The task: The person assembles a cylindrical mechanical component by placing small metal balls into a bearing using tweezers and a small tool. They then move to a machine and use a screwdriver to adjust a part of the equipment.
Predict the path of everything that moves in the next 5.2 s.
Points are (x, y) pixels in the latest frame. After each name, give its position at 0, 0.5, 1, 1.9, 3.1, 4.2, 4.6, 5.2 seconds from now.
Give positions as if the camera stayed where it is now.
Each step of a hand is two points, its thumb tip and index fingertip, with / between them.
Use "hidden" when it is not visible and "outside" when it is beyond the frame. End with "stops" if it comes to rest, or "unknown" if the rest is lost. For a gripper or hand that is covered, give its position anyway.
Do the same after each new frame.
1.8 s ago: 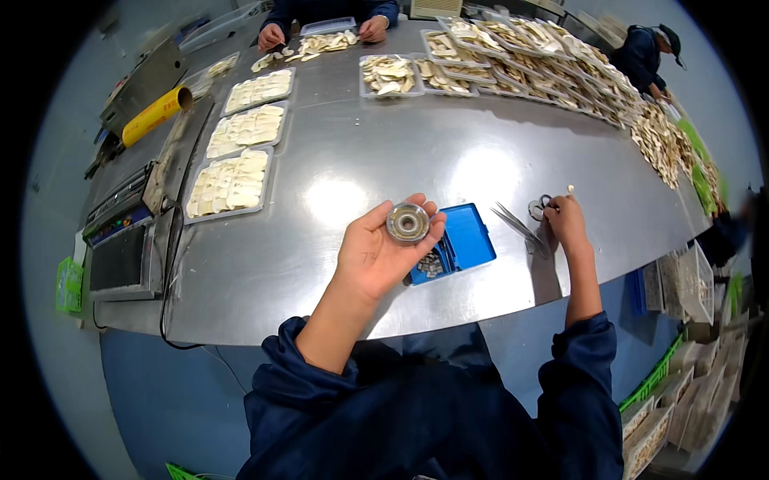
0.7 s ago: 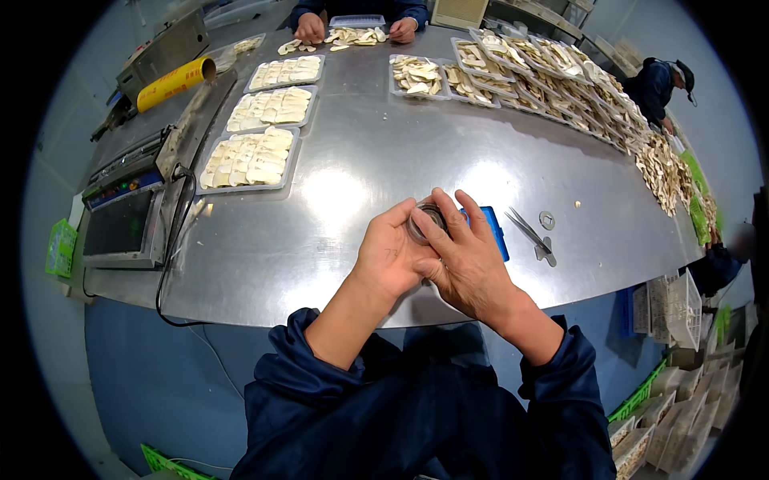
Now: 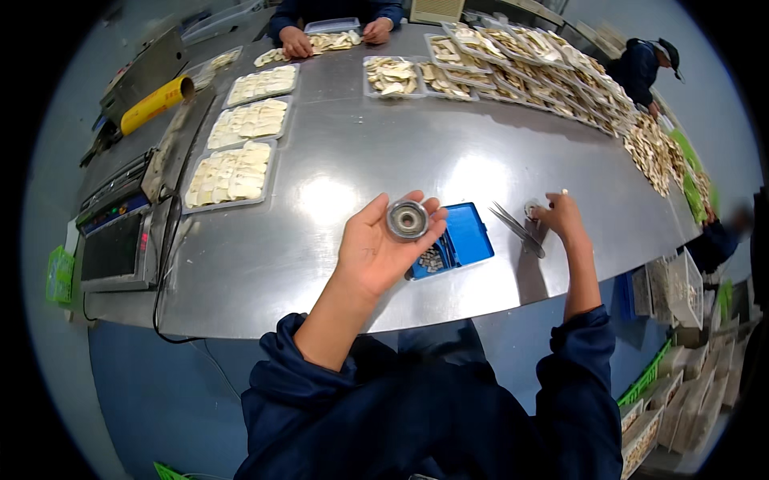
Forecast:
cylindrical metal housing: (407, 221) (402, 197) (404, 203) (383, 200) (397, 202) (402, 211) stops
thin metal ring: (407, 220) (401, 195) (403, 202) hidden hidden hidden hidden hidden
slotted metal disc: (532, 210) (532, 200) (388, 188) (393, 194) (368, 201) (371, 209) stops
flat winged metal key: (532, 246) (532, 246) (532, 246) hidden (532, 234) (395, 203) (394, 197) (395, 204)
metal tweezers: (518, 229) (518, 229) (518, 229) (515, 216) (504, 198) (504, 198) (504, 198) hidden
left hand: (385, 197)/(417, 195) (410, 183)/(417, 178) (381, 178)/(415, 181) (377, 176)/(393, 178) (379, 183)/(405, 180) (392, 191)/(411, 186) stops
right hand: (539, 211)/(548, 198) (530, 210)/(540, 209) (412, 214)/(414, 188) (522, 215)/(522, 215) (528, 246)/(541, 239) (423, 203)/(407, 196) (413, 198)/(402, 188) (417, 209)/(410, 201)

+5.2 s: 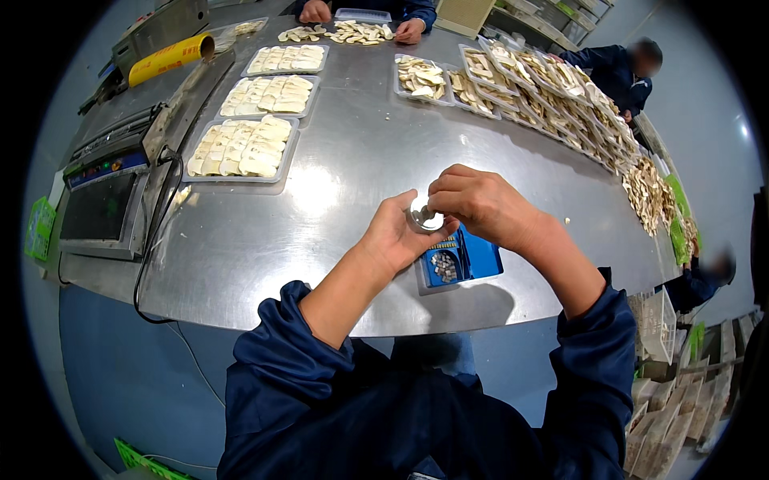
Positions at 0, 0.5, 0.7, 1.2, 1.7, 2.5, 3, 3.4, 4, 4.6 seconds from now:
flat winged metal key: (429, 210) (432, 208) (433, 216) (433, 216) (435, 214) (435, 216) (450, 203) (432, 207) (431, 206) (434, 214)
left hand: (418, 191)/(437, 193) (426, 195)/(443, 196) (428, 199)/(445, 200) (429, 199)/(444, 201) (429, 204)/(446, 206) (434, 197)/(444, 207) (421, 189)/(439, 196) (426, 191)/(444, 198) stops
right hand: (448, 218)/(445, 210) (444, 205)/(439, 198) (455, 217)/(441, 209) (455, 215)/(445, 208) (451, 213)/(443, 203) (459, 212)/(442, 205) (455, 187)/(452, 182) (442, 201)/(445, 204) (441, 206)/(449, 206) (462, 214)/(448, 208)

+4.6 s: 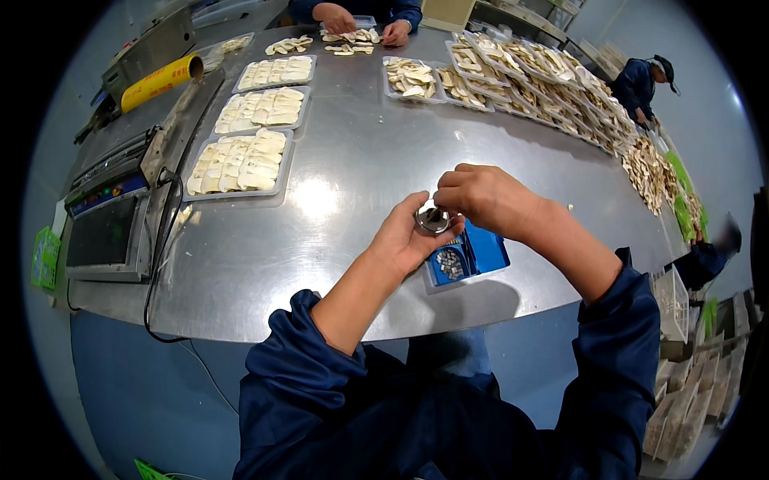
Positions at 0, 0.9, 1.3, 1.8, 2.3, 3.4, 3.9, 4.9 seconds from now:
flat winged metal key: (435, 212) (433, 209) (434, 211) (431, 206) (439, 206) (535, 187) (535, 202) (534, 243)
left hand: (427, 194)/(441, 198) (430, 195)/(444, 198) (427, 195)/(442, 197) (423, 195)/(438, 195) (429, 196)/(446, 199) (413, 189)/(433, 195) (406, 186)/(434, 193) (418, 189)/(445, 198)
right hand: (463, 210)/(448, 204) (462, 210)/(445, 204) (454, 210)/(444, 202) (447, 211)/(445, 202) (464, 217)/(448, 213) (543, 190)/(544, 188) (480, 222)/(475, 212) (435, 219)/(437, 220)

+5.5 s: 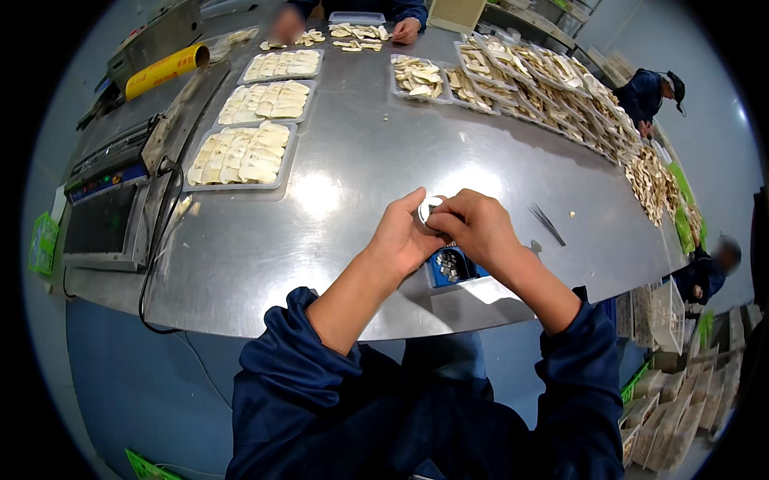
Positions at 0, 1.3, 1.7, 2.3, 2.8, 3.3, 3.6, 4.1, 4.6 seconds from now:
flat winged metal key: (535, 249) (535, 249) (535, 249) (534, 253) (532, 266) (535, 297) (472, 219) (439, 215) (439, 207)
right hand: (440, 219)/(439, 221) (436, 224)/(436, 219) (430, 222)/(433, 216) (532, 260)/(541, 240) (520, 285)/(529, 263) (542, 301)/(540, 296) (479, 223)/(473, 212) (461, 221)/(449, 208) (453, 212)/(438, 194)

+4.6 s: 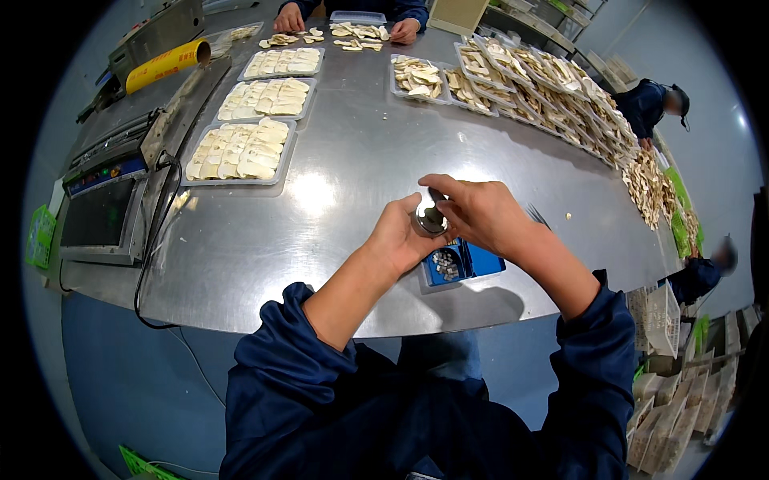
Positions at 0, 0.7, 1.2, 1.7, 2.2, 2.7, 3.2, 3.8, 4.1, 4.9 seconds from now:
cylindrical metal housing: (430, 220) (434, 221) (426, 221) (430, 216) (433, 214) (429, 217) (431, 217) (423, 210) (422, 204) (427, 218)
slotted metal disc: (431, 217) (435, 221) (429, 219) (431, 213) (434, 213) (431, 214) (432, 217) (423, 209) (425, 202) (428, 214)
flat winged metal key: (436, 204) (434, 206) (432, 208) (437, 198) (431, 213) (437, 195) (442, 201) (423, 207) (473, 165) (437, 210)
left hand: (419, 195)/(443, 198) (428, 194)/(449, 199) (422, 197)/(444, 199) (421, 195)/(442, 195) (427, 195)/(447, 197) (421, 195)/(442, 195) (426, 200)/(448, 199) (410, 189)/(431, 191) (407, 182)/(434, 186) (419, 179)/(442, 213)
right hand: (450, 211)/(436, 193) (443, 209)/(443, 200) (439, 230)/(437, 190) (436, 201)/(441, 183) (441, 206)/(451, 207) (436, 211)/(442, 179) (434, 205)/(460, 192) (436, 182)/(449, 210) (472, 169)/(478, 183) (458, 209)/(451, 205)

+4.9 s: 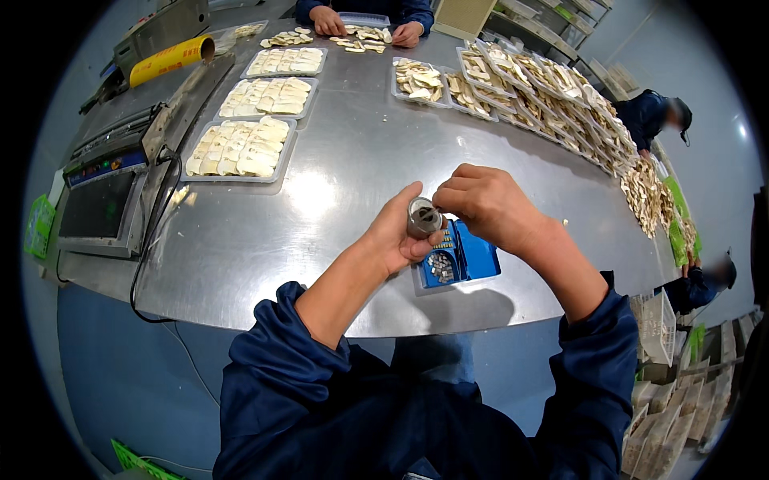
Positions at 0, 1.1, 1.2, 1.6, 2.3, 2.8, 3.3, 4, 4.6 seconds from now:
flat winged metal key: (433, 211) (485, 172) (492, 179) (434, 210) (429, 231) (423, 236) (421, 227) (419, 225) (418, 231)
left hand: (416, 181)/(438, 215) (410, 183)/(444, 212) (407, 181)/(444, 209) (420, 189)/(439, 222) (433, 202)/(439, 232) (422, 202)/(423, 228) (418, 192)/(423, 219) (416, 189)/(420, 216) (410, 191)/(422, 217)
right hand: (454, 211)/(448, 207) (486, 168)/(484, 184) (490, 173)/(486, 184) (462, 214)/(449, 206) (445, 234)/(443, 222) (428, 236)/(443, 232) (429, 235)/(439, 226) (419, 231)/(445, 226) (413, 232)/(441, 230)

